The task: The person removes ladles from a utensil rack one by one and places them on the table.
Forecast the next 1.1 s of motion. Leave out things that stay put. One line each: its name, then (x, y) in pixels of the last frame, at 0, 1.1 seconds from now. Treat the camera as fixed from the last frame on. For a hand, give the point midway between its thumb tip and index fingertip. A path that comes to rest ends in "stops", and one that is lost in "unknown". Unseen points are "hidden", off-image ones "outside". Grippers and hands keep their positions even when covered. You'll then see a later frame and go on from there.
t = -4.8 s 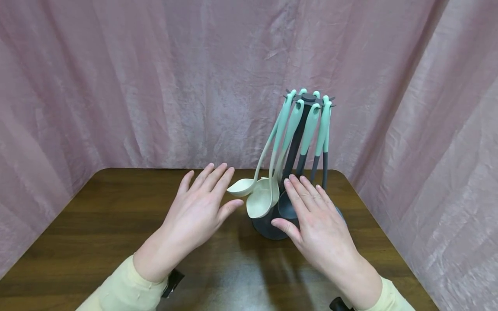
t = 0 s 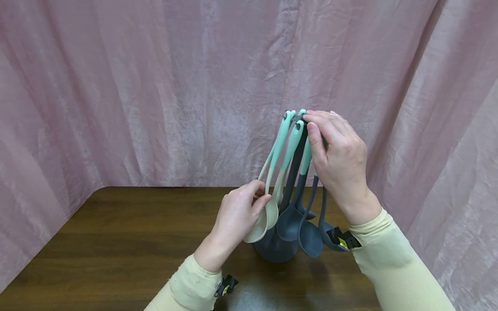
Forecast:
large cream ladle with mint handle: (269, 176) (256, 176)
left hand: (266, 195) (254, 199)

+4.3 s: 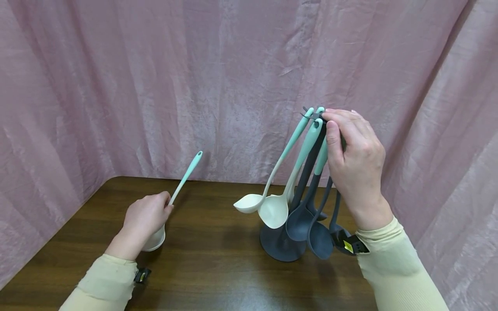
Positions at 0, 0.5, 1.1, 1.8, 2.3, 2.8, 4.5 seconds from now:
large cream ladle with mint handle: (174, 195) (164, 199) (152, 202) (126, 205) (109, 209) (98, 211) (90, 213)
left hand: (168, 207) (159, 209) (147, 213) (120, 215) (103, 217) (90, 220) (82, 225)

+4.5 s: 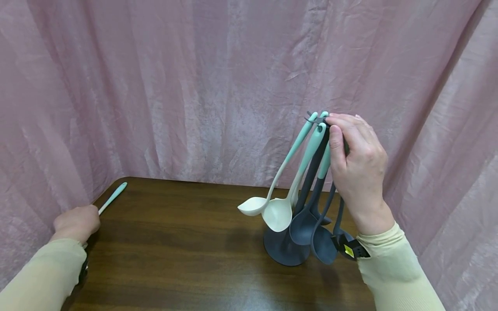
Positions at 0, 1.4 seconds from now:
large cream ladle with mint handle: (100, 212) (57, 249)
left hand: (91, 223) (142, 189)

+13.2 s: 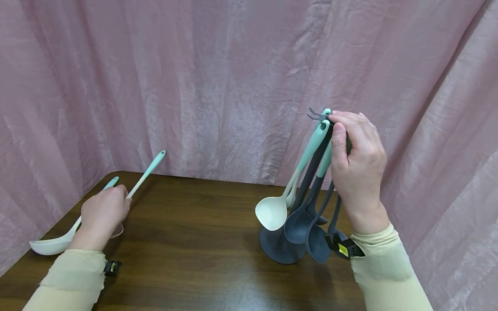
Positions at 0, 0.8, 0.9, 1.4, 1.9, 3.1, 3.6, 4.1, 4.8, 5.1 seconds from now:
small cream ladle with mint handle: hidden (102, 202) (101, 204) (103, 207) (108, 210) stops

